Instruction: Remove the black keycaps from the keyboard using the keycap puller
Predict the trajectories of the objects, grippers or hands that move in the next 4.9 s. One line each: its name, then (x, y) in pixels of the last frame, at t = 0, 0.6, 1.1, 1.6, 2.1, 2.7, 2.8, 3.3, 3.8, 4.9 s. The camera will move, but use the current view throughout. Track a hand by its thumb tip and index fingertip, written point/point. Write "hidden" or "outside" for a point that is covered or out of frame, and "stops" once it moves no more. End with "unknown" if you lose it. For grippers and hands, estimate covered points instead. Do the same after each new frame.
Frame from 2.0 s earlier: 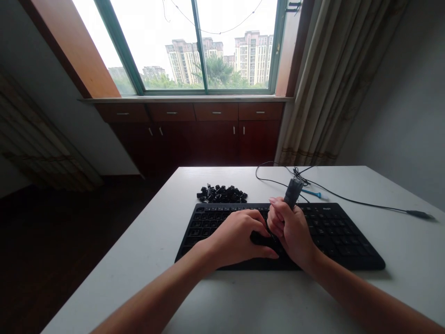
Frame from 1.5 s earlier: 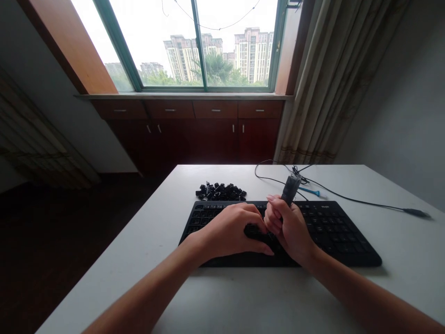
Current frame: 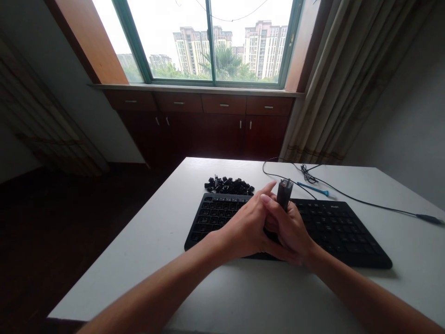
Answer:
dark gray keycap puller: (283, 198) (301, 200) (303, 199) (322, 187) (316, 186) (312, 186) (312, 187) (311, 186) (306, 185) (298, 189)
black keycap: hidden hidden hidden hidden (244, 210) (220, 180) (219, 181) (219, 181) hidden hidden
left hand: (295, 268)/(287, 189) (317, 266)/(288, 200) (314, 261)/(291, 205) (280, 263)/(281, 219) (260, 225)/(255, 220) (227, 180)/(230, 179) (227, 180)/(229, 179) (229, 181)/(228, 181) (272, 228)/(270, 207) (291, 241)/(273, 244)
right hand: (265, 196)/(275, 216) (276, 195)/(287, 221) (278, 194)/(288, 219) (296, 182)/(308, 205) (290, 184)/(304, 206) (286, 186)/(298, 203) (286, 186)/(297, 203) (285, 186)/(297, 204) (284, 184)/(294, 204) (278, 189)/(289, 207)

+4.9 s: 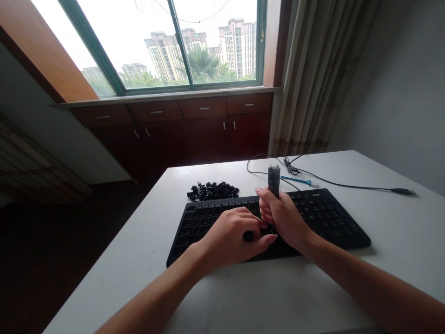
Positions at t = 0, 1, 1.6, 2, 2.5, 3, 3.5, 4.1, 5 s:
dark gray keycap puller: (274, 186) (273, 186) (270, 190) (262, 197) (279, 196) (300, 177) (297, 176) (290, 180) (286, 183)
black keycap: hidden hidden hidden hidden hidden hidden (238, 228) (203, 190) hidden
left hand: (274, 240)/(258, 245) (270, 229)/(258, 245) (264, 222)/(258, 205) (298, 247)/(265, 193) (298, 249)/(269, 193) (271, 246)/(267, 220) (257, 239)/(257, 232) (212, 185)/(217, 183) (216, 189)/(223, 187)
right hand: (255, 189)/(269, 205) (255, 190)/(269, 209) (252, 194)/(263, 210) (246, 196)/(252, 212) (259, 193)/(270, 218) (276, 177)/(287, 200) (274, 176)/(286, 200) (269, 181)/(281, 204) (265, 181)/(276, 205)

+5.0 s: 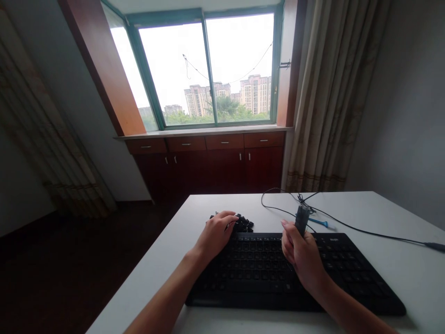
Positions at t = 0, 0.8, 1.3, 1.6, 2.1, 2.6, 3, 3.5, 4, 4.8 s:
dark gray keycap puller: (301, 223) (298, 222) (298, 222) (297, 223) (296, 223) (296, 223) (296, 223) (298, 221) (303, 220) (302, 209)
left hand: (234, 221)/(240, 220) (282, 286)/(277, 244) (288, 298)/(280, 247) (288, 298)/(280, 247) (287, 300)/(280, 248) (288, 301)/(281, 249) (288, 303)/(281, 248) (282, 324)/(278, 241) (283, 323)/(279, 237) (289, 326)/(282, 244)
right hand: (281, 219)/(293, 246) (279, 220)/(289, 244) (279, 220)/(289, 245) (279, 221)/(290, 245) (277, 221)/(288, 243) (278, 221)/(288, 244) (278, 221)/(288, 246) (279, 220)/(290, 244) (283, 217)/(294, 242) (286, 207)/(294, 227)

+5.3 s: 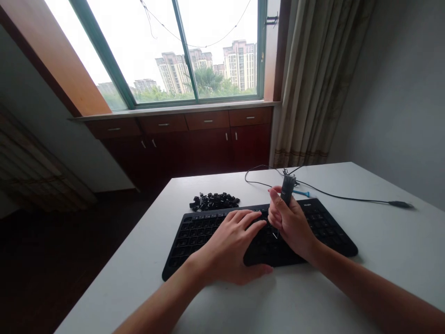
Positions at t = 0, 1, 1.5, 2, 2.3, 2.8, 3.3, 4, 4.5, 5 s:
dark gray keycap puller: (286, 194) (277, 193) (283, 195) (272, 196) (269, 198) (267, 199) (275, 210) (282, 208) (299, 190) (294, 192)
left hand: (271, 273)/(270, 225) (272, 249)/(266, 254) (266, 244)/(264, 254) (266, 244)/(264, 254) (263, 243)/(259, 253) (274, 256)/(255, 204) (282, 259)/(274, 210) (282, 258)/(272, 205) (267, 253)/(266, 234) (239, 210)/(238, 210)
right hand: (273, 190)/(272, 193) (264, 190)/(272, 207) (267, 193)/(276, 211) (257, 198)/(269, 219) (254, 201)/(267, 221) (251, 204)/(265, 222) (259, 210)/(270, 231) (262, 207)/(274, 229) (278, 192)/(291, 210) (274, 194)/(287, 211)

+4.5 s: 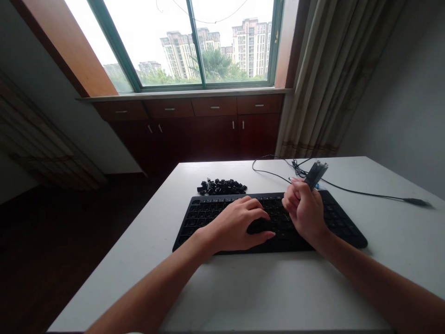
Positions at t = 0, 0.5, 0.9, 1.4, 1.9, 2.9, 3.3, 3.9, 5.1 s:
dark gray keycap puller: (312, 179) (307, 180) (303, 182) (299, 181) (293, 183) (308, 176) (297, 182) (293, 183) (305, 186)
black keycap: hidden (232, 196) (208, 184) hidden hidden hidden hidden hidden hidden
left hand: (275, 238)/(273, 220) (247, 196)/(246, 196) (217, 180)/(216, 182) (235, 186)/(234, 187) (270, 248)/(258, 235) (268, 241)/(258, 236) (268, 241)/(259, 236) (273, 241)/(267, 234) (289, 239)/(284, 238)
right hand: (290, 179)/(302, 198) (285, 181)/(297, 199) (282, 183)/(294, 202) (280, 183)/(290, 199) (280, 181)/(283, 198) (293, 174)/(297, 176) (286, 179)/(289, 195) (282, 187)/(288, 201) (288, 185)/(301, 204)

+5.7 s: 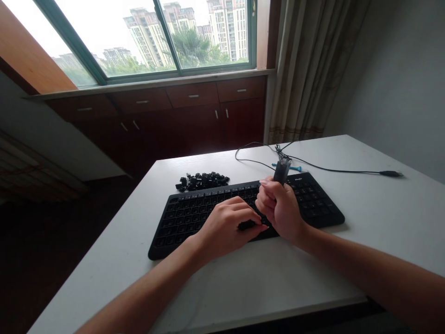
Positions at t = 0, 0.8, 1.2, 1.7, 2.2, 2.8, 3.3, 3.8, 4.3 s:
dark gray keycap puller: (280, 175) (271, 195) (270, 192) (288, 192) (292, 197) (306, 174) (291, 168) stops
left hand: (267, 228)/(262, 227) (266, 237)/(256, 202) (280, 246)/(275, 194) (280, 236)/(275, 196) (282, 230)/(279, 196) (281, 236)/(270, 210) (266, 221)/(262, 212) (201, 175)/(206, 175) (210, 181)/(218, 180)
right hand: (261, 183)/(276, 199) (250, 198)/(266, 216) (250, 190)/(266, 211) (263, 191)/(272, 218) (264, 194)/(275, 219) (277, 174)/(290, 195) (269, 170)/(284, 187) stops

